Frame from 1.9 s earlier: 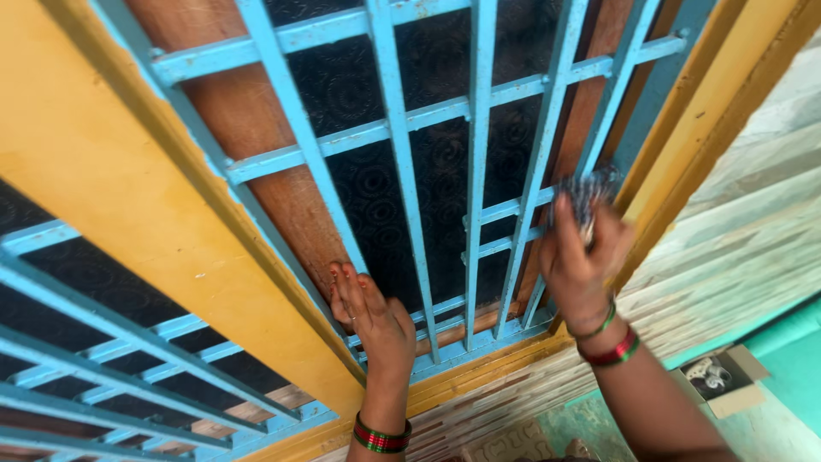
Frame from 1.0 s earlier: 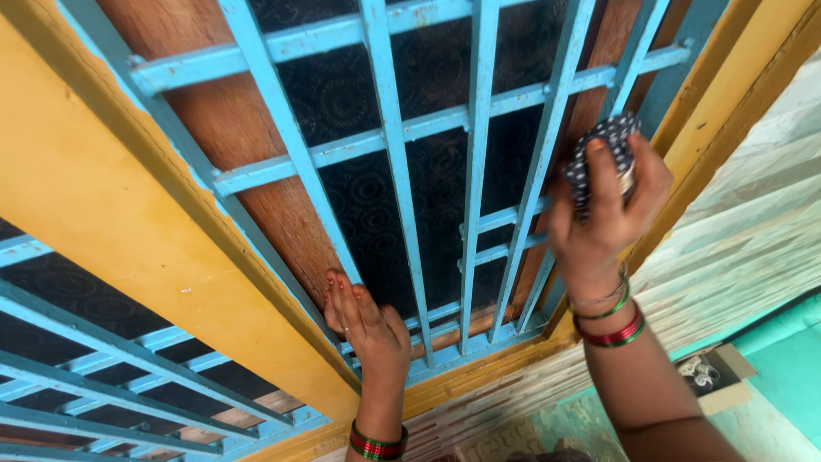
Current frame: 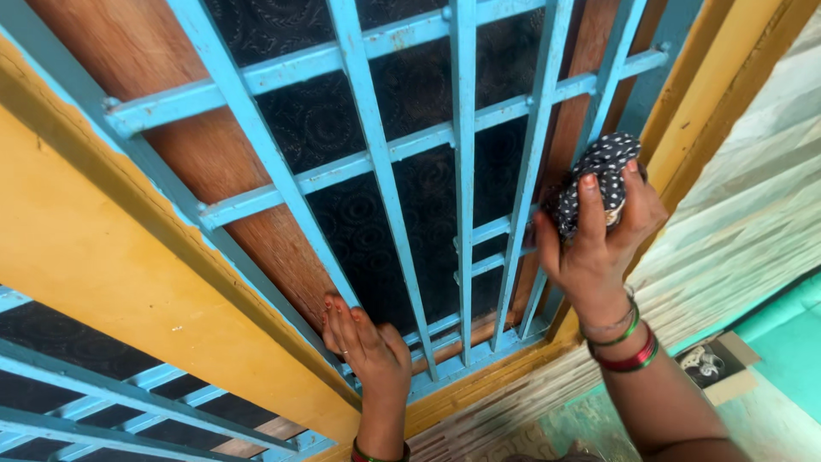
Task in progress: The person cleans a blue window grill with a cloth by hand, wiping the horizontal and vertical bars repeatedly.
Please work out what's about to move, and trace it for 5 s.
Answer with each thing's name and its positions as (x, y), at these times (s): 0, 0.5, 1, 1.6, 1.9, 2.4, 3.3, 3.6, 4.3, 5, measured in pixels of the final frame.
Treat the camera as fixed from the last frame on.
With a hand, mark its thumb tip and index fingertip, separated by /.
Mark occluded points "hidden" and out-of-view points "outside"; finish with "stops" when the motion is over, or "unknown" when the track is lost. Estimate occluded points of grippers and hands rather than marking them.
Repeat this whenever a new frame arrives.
dark polka-dot cloth: (600, 182) (702, 150) (635, 118) (576, 209) (547, 285) (555, 276) (519, 341) (509, 348) (438, 394) (455, 380)
left hand: (370, 324)/(356, 308) (378, 320)/(363, 304) (374, 319)/(361, 304) (376, 322)/(362, 306) (374, 322)/(358, 308) (376, 312)/(363, 301) (395, 320)/(365, 295) (410, 324)/(364, 289) (410, 327)/(370, 292) (408, 325)/(368, 297)
right hand: (541, 211)/(587, 173) (650, 158)/(667, 149) (599, 154)/(665, 120) (556, 230)/(570, 200) (536, 300)/(542, 274) (538, 286)/(551, 263) (512, 359)/(514, 329) (513, 360)/(510, 321) (448, 415)/(432, 381) (462, 394)/(444, 372)

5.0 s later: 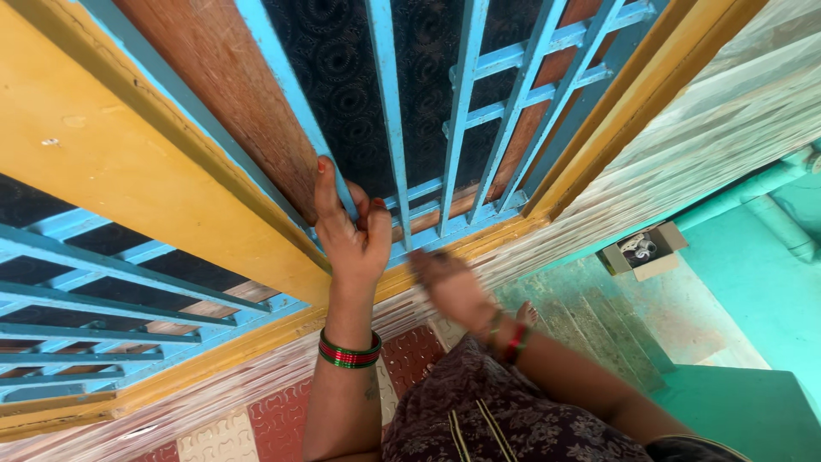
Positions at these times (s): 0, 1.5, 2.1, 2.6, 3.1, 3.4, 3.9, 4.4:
dark polka-dot cloth: (423, 264) (400, 281) (401, 279) (492, 227) (493, 145) (477, 168) (546, 175) (510, 183)
left hand: (372, 201)/(322, 161) (343, 191)/(356, 194) (348, 183)/(353, 196) (357, 181)/(355, 190) (360, 175)/(356, 189) (357, 183)/(353, 197) (357, 187)/(351, 201) (359, 192)/(355, 205)
right hand: (430, 276)/(412, 257) (373, 305)/(369, 288) (397, 291)/(397, 278) (494, 244)/(494, 228) (471, 143)/(511, 117) (464, 168)/(497, 151) (534, 177)/(547, 166) (497, 195)/(502, 174)

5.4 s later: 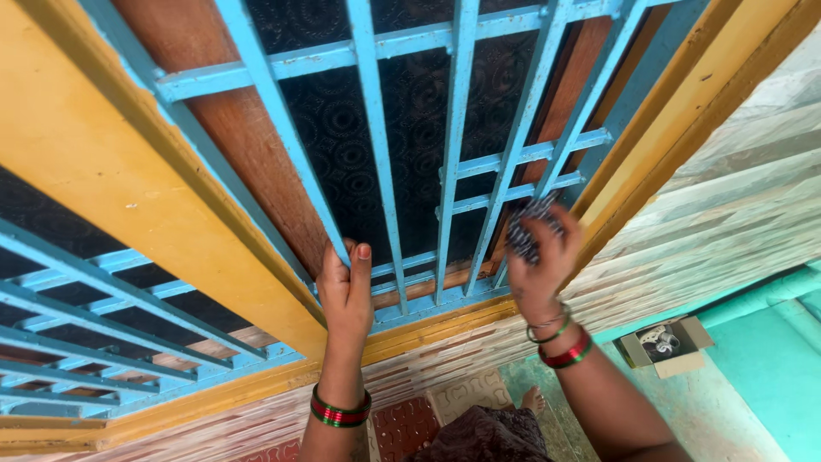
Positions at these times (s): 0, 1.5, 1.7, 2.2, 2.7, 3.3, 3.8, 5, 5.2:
dark polka-dot cloth: (531, 231) (428, 242) (356, 185) (355, 254) (310, 268) (386, 298) (413, 321) (541, 224) (506, 263)
left hand: (366, 248)/(362, 260) (353, 251)/(358, 257) (324, 268)/(357, 262) (308, 274)/(349, 248) (341, 339)/(322, 310) (308, 237)/(285, 212) (329, 250)/(355, 260) (367, 247)/(365, 257) (368, 250)/(366, 258)
right hand: (516, 242)/(526, 225) (416, 262)/(431, 227) (350, 200)/(344, 165) (353, 272)/(354, 234) (321, 279)/(297, 258) (363, 352)/(349, 337) (414, 350)/(397, 338) (512, 232)/(538, 214) (490, 272)/(507, 255)

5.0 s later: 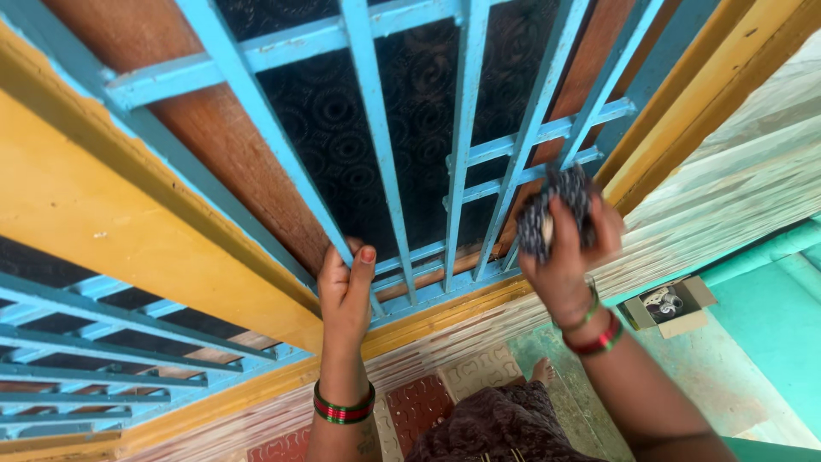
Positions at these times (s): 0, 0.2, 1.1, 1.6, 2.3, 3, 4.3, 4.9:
dark polka-dot cloth: (554, 216) (514, 251) (518, 279) (476, 296) (485, 269) (494, 248) (520, 269) (512, 272)
left hand: (369, 250)/(367, 260) (370, 253)/(368, 261) (369, 250)/(368, 258) (316, 259)/(351, 275) (330, 254)/(362, 270) (330, 256)/(360, 270) (326, 267)/(354, 274) (336, 260)/(364, 273)
right hand: (523, 225)/(551, 206) (498, 261)/(515, 243) (509, 281)/(515, 258) (464, 294)/(463, 270) (476, 272)/(478, 244) (486, 264)/(493, 232) (512, 284)/(518, 248) (509, 272)/(514, 246)

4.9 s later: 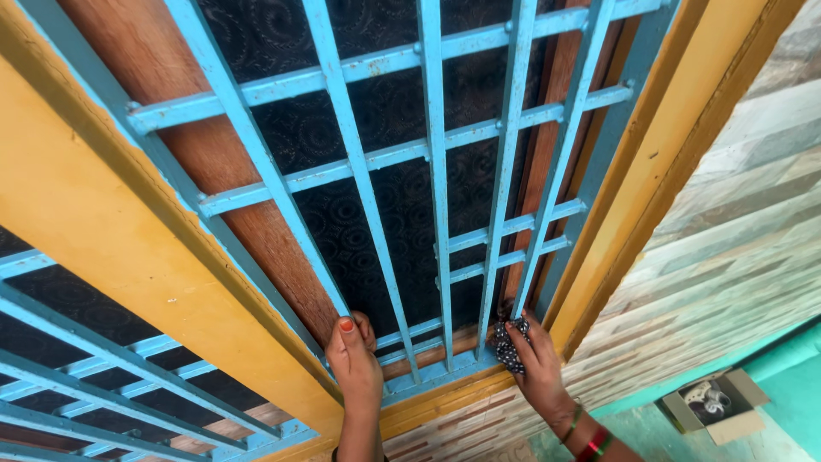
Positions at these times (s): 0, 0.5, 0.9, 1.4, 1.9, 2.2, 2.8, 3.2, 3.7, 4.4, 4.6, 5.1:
dark polka-dot cloth: (509, 344) (489, 68) (475, 348) (493, 300) (495, 311) (468, 391) (356, 346) (321, 278) (337, 323) (350, 325) (353, 327) (363, 321)
left hand: (344, 322)/(369, 337) (340, 327)/(363, 339) (343, 317)/(366, 333) (345, 322)/(366, 338) (342, 317)/(363, 329) (347, 330)/(361, 330) (395, 375)/(352, 385) (351, 273)/(321, 249) (360, 306)/(320, 297) (369, 310)/(334, 305) (370, 308)/(339, 308) (380, 300)/(349, 309)
right hand: (508, 345)/(508, 317) (512, 71)/(505, 13) (482, 365)/(467, 349) (505, 309)/(496, 289) (497, 330)/(502, 313) (474, 414)/(456, 384) (445, 383)/(410, 332) (481, 192)/(476, 183) (492, 172)/(477, 203) (530, 154)/(486, 190) (543, 150)/(495, 193) (477, 190)/(491, 180)

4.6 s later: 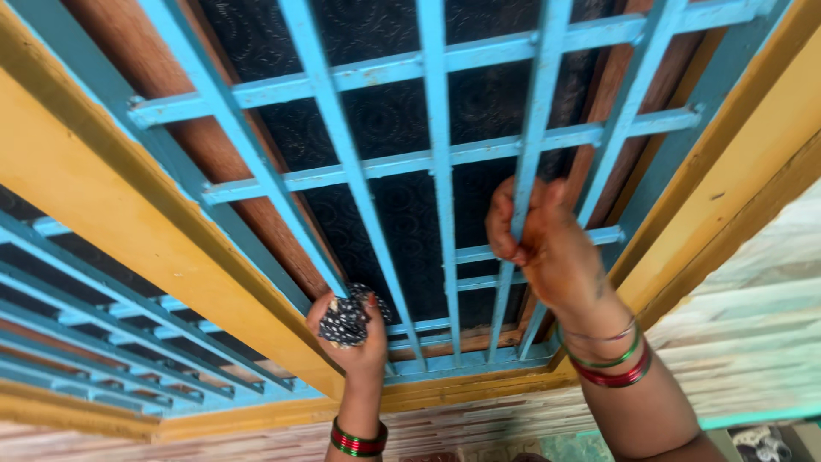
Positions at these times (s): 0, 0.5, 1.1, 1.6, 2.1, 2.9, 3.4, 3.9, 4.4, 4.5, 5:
dark polka-dot cloth: (349, 316) (359, 312) (358, 307) (363, 306) (321, 324) outside outside (288, 114) (352, 231) (365, 249) (385, 319)
left hand: (370, 299)/(338, 296) (382, 294)/(347, 298) (378, 289)/(339, 292) (382, 291)/(349, 291) (372, 292)/(293, 339) outside (235, 5)/outside (287, 98)/(222, 113) (354, 207)/(330, 210) (362, 233)/(343, 237) (392, 307)/(364, 318)
right hand: (569, 185)/(507, 220) (487, 212)/(506, 202) (498, 219)/(514, 203) (498, 221)/(510, 200) (504, 217)/(518, 193) (501, 231)/(515, 198) (495, 224)/(512, 198) (498, 222)/(515, 192) (497, 227)/(512, 192) (499, 225)/(517, 193) (497, 222)/(510, 186)

